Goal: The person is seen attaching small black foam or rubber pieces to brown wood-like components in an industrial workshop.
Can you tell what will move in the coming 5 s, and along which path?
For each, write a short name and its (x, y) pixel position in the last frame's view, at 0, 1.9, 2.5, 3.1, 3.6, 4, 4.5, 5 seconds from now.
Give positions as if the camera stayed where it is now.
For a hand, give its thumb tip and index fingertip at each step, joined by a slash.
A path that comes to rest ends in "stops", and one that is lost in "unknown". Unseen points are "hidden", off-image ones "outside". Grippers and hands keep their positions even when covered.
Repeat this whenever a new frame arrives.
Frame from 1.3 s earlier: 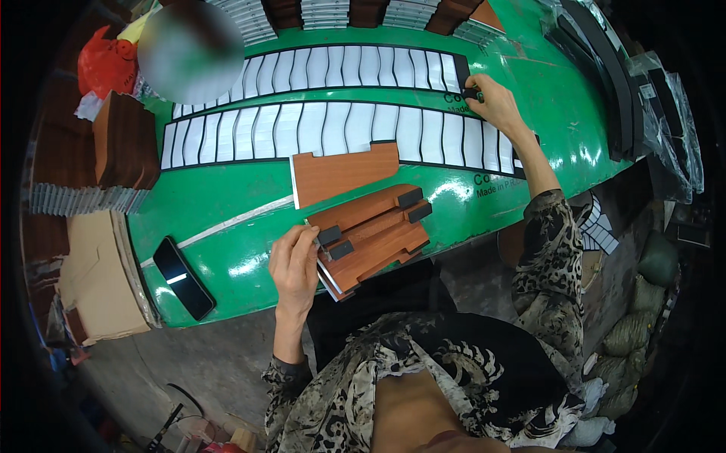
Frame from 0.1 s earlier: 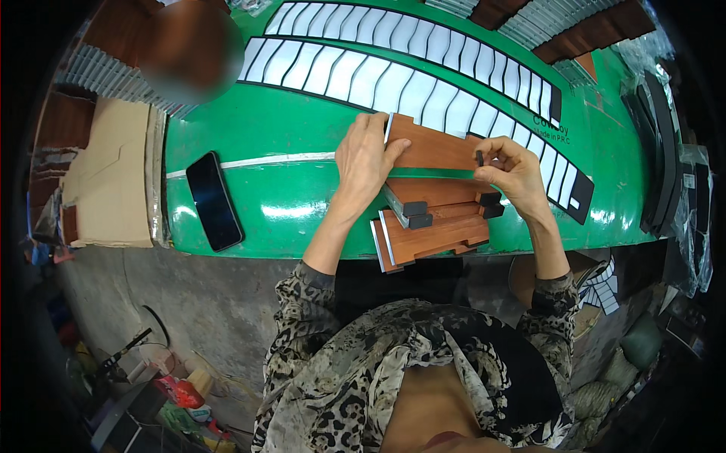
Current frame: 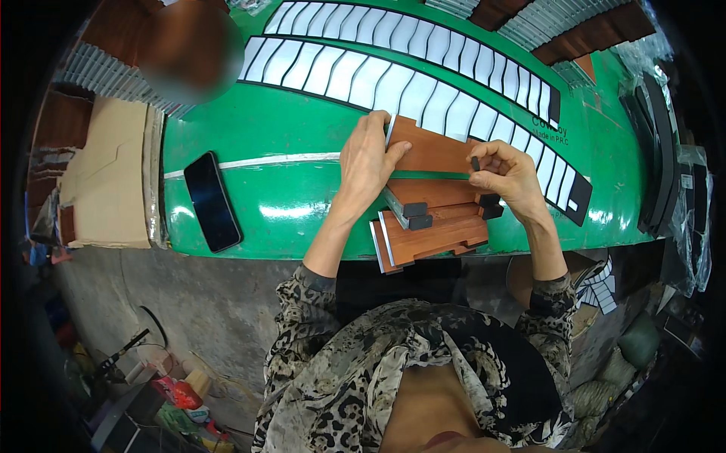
brown wooden panel with metal end: (432, 149) (420, 163) (425, 165) (428, 167) (445, 181) (460, 187) (460, 187) (463, 182)
brown wooden panel with metal end: (437, 236) (437, 236) (437, 236) (437, 236) (437, 236) (433, 229) (438, 209) (446, 207)
brown wooden panel with metal end: (434, 253) (434, 253) (434, 253) (434, 253) (434, 253) (434, 249) (440, 227) (447, 220)
small black foam pad: (475, 163) (392, 163) (395, 165) (402, 163) (414, 191) (449, 221) (449, 221) (443, 194)
small black foam pad: (420, 222) (420, 222) (420, 222) (420, 222) (420, 222) (420, 222) (420, 222) (422, 200)
small black foam pad: hidden hidden hidden hidden hidden hidden (401, 216) (404, 202)
right hand: (467, 179)/(471, 161) (419, 184)/(419, 161) (420, 183)/(418, 158) (425, 183)/(421, 160) (490, 180)/(501, 145) (488, 242)/(490, 229) (465, 229)/(493, 184) (455, 228)/(494, 160)

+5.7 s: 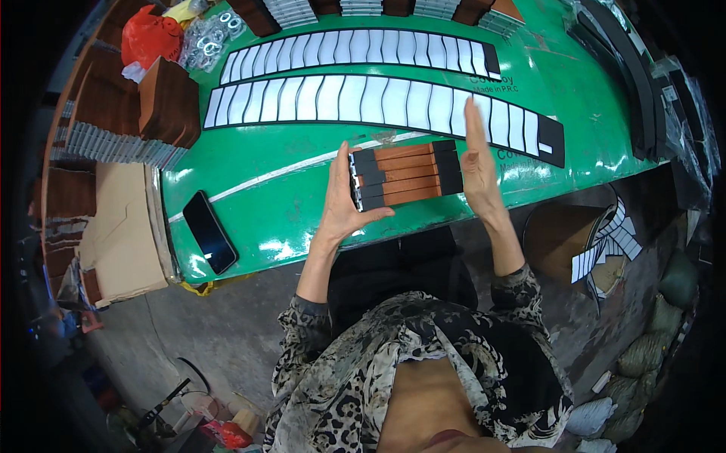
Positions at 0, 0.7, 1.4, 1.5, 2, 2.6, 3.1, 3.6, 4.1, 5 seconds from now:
brown wooden panel with metal end: (403, 152) (396, 152) (390, 153) (391, 152) (375, 155) stops
brown wooden panel with metal end: (405, 163) (399, 163) (388, 164) (389, 164) (371, 170) stops
brown wooden panel with metal end: (407, 173) (403, 173) (398, 175) (398, 175) (376, 175) stops
brown wooden panel with metal end: (410, 185) (414, 183) (419, 183) (419, 183) (415, 183) (405, 185) (393, 189) (392, 192) (389, 190) (404, 193)
small black foam pad: (373, 178) (380, 176) (386, 174) (386, 174) (380, 174) (380, 174) (383, 173) (384, 176) (387, 173) (400, 149)
small black foam pad: (371, 191) (381, 189) (385, 187) (384, 187) (380, 187) (378, 188) (383, 190) (384, 193) (382, 189) (388, 201)
left hand: (395, 218)/(343, 142) (396, 210)/(357, 141) (401, 216)/(349, 141) (401, 219)/(348, 141) (394, 226)/(341, 164) (376, 210)/(356, 182) (378, 210)/(360, 184) (375, 212)/(361, 187) (378, 212)/(360, 187) (383, 220)/(369, 196)
right hand: (474, 148)/(467, 106) (422, 141)/(442, 105) (506, 147)/(464, 124) (504, 150)/(462, 124) (495, 150)/(465, 127) (422, 180)/(420, 166) (396, 179)/(393, 162) (398, 183)/(393, 168) (400, 175)/(394, 164) (405, 147)/(399, 151)

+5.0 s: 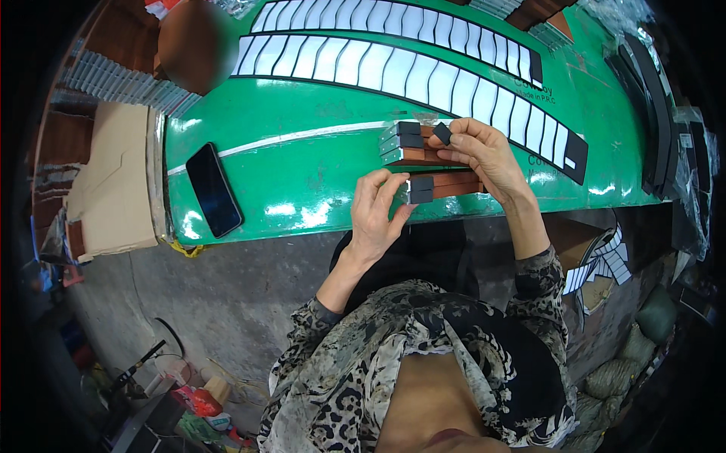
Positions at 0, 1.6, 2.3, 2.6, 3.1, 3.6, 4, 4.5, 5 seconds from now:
brown wooden panel with metal end: (429, 129) (436, 105) stops
brown wooden panel with metal end: (433, 156) (433, 156) (433, 156) (433, 156) (433, 156) (406, 155) (417, 155) stops
brown wooden panel with metal end: (451, 179) (419, 184) stops
brown wooden panel with metal end: (454, 190) (436, 221) stops
small black foam pad: (410, 128) (401, 87) stops
small black foam pad: (442, 134) (444, 146) (427, 187) (418, 180) (417, 186) (419, 159) (410, 157) stops
small black foam pad: (421, 183) (413, 219) stops
left hand: (409, 202)/(402, 175) (387, 129)/(379, 111) (417, 200)/(414, 190) (406, 185)/(402, 184) (409, 192)/(405, 189) (405, 173)/(396, 143) (408, 172)/(404, 149) (409, 172)/(405, 150) unknown
right hand: (451, 133)/(443, 136) (446, 154)/(448, 149) (441, 191)/(437, 180) (438, 186)/(444, 162) (428, 194)/(427, 178) (430, 174)/(429, 154) (429, 172)/(423, 151) stops

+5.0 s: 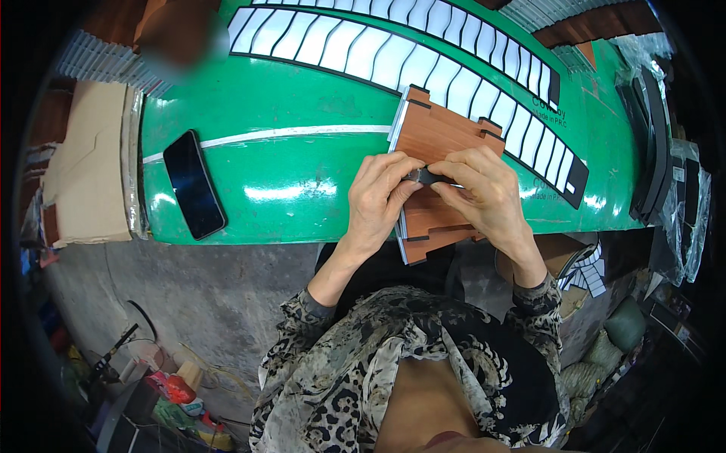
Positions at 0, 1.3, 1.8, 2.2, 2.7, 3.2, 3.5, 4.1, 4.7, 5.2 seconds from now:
brown wooden panel with metal end: (453, 113) (453, 113) (453, 113) (453, 113) (453, 113) (455, 119) (448, 122) (461, 163) (468, 156) (432, 144)
brown wooden panel with metal end: (447, 136) (447, 136) (447, 136) (447, 136) (447, 136) (448, 141) (440, 145) (458, 175) (465, 169) (429, 157)
brown wooden panel with metal end: (437, 176) (446, 177) (446, 176) (459, 176) (459, 176) (467, 175) (476, 185) (478, 196) (480, 191) (432, 179)
brown wooden panel with metal end: (433, 214) (433, 214) (433, 214) (433, 214) (470, 206) (477, 193) (480, 199) (484, 211) (478, 204) (473, 206)
brown wooden panel with metal end: (440, 239) (440, 239) (440, 239) (440, 239) (456, 209) (463, 200) (467, 206) (461, 214) stops
small black foam pad: (420, 88) (420, 88) (420, 88) (420, 88) (420, 88) (420, 91) (418, 92) (419, 158) (429, 146) (427, 144)
small black foam pad: (428, 177) (433, 175) (437, 175) (436, 175) (436, 175) (434, 172) (441, 177) (435, 191) (434, 181) (426, 172)
small black foam pad: (417, 238) (417, 238) (417, 238) (417, 238) (416, 195) (421, 179) (425, 184) (422, 200) (424, 191) (427, 191)
right hand: (441, 188)/(436, 167) (437, 188)/(441, 167) (447, 190)/(453, 164) (514, 221)/(522, 198) (476, 217)/(495, 187) (501, 158)/(503, 127) (489, 136)/(485, 124) (529, 196)/(500, 154) (533, 201)/(526, 143) (414, 205)/(477, 106)

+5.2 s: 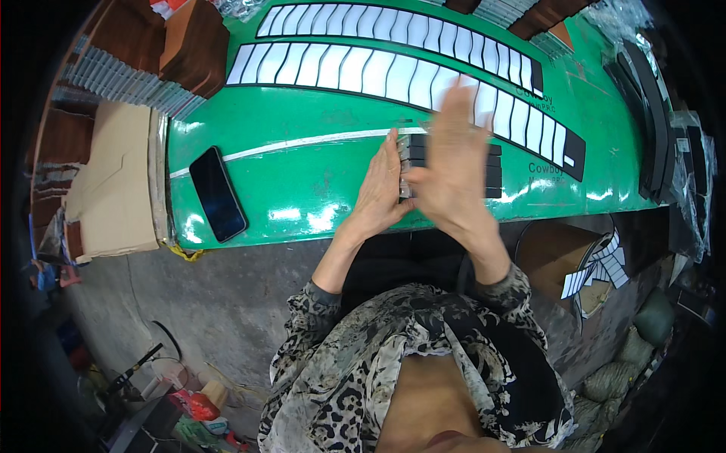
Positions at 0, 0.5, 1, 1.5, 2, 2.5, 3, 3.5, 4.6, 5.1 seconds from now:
brown wooden panel with metal end: (422, 139) (438, 142) (456, 145) stops
brown wooden panel with metal end: (421, 152) (438, 154) (457, 156) stops
brown wooden panel with metal end: (419, 164) (436, 165) (454, 166) stops
small black foam pad: (420, 179) (422, 179) (424, 178) (424, 178) (424, 178) (424, 178) (426, 178) (425, 179) (441, 217) (439, 223)
right hand: (399, 181)/(442, 93) (393, 131)/(418, 80) (443, 196)/(440, 179) (439, 208)/(423, 191) (440, 188)/(441, 171) (427, 190)/(442, 169) (426, 191)/(441, 181) (425, 192)/(442, 185) (452, 221)/(470, 202) (448, 230)/(461, 204)

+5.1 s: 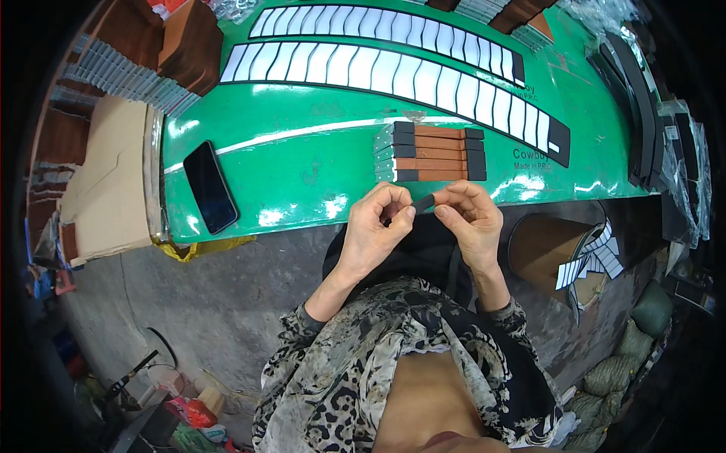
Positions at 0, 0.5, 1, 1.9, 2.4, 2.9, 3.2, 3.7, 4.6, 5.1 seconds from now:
brown wooden panel with metal end: (439, 164) (439, 164) (439, 164) (408, 168) (418, 168) stops
brown wooden panel with metal end: (440, 176) (440, 176) (431, 178) (422, 195) stops
small black foam pad: (424, 204) (412, 210) (424, 190) (417, 168) (406, 166) stops
left hand: (412, 211)/(406, 210) (404, 217)/(403, 208) (398, 194)/(384, 170) (397, 208)/(396, 191) (400, 212)/(397, 194) stops
right hand: (434, 212)/(445, 186) (433, 219)/(424, 202) (422, 202)/(423, 182) (423, 182)/(423, 159) (419, 177)/(416, 159) stops

